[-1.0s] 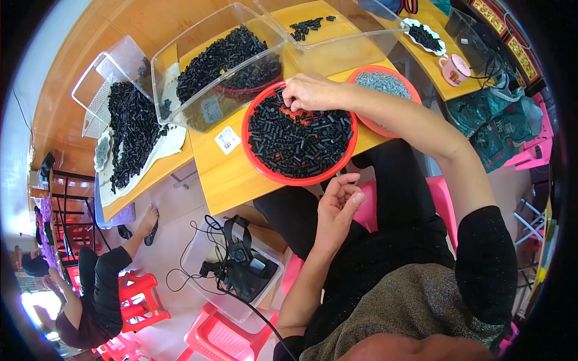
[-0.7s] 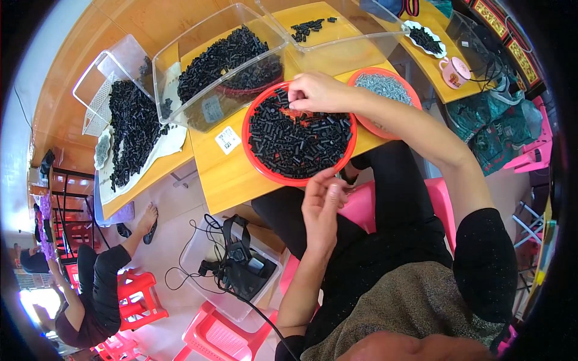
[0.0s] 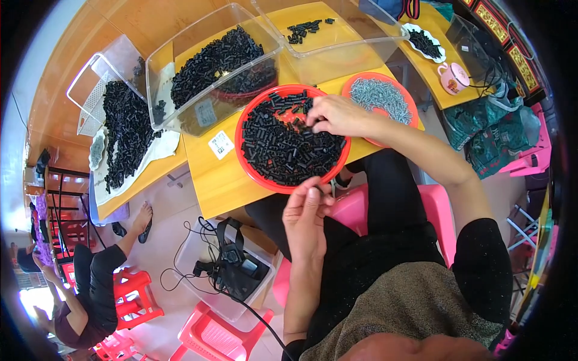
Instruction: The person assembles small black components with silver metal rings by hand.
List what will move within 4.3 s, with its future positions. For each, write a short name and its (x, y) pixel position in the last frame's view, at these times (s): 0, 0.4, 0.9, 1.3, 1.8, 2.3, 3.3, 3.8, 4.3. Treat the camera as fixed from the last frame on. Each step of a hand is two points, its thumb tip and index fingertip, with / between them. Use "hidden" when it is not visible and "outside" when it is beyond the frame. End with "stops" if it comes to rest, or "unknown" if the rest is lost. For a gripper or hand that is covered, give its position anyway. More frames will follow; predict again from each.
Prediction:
small black cylindrical component: hidden (276, 178) (305, 175) (307, 175) (308, 176) (311, 176) (314, 175) (326, 174) (332, 173)
small silver metal ring: hidden hidden hidden hidden hidden (377, 106) (343, 164) (334, 175) (337, 176)
left hand: (310, 190)/(313, 179) (269, 184)/(266, 168) (299, 181)/(297, 168) (304, 181)/(301, 168) (304, 182)/(301, 168) (307, 181)/(303, 168) (308, 180)/(308, 169) (322, 178)/(321, 168) (328, 177)/(328, 167)
right hand: (315, 125)/(313, 120) (312, 131)/(303, 119) (383, 110)/(384, 108) (376, 115)/(375, 111) (377, 115)/(377, 113) (383, 110)/(382, 108) (352, 161)/(353, 159) (341, 176)/(341, 164) (344, 175)/(345, 160)

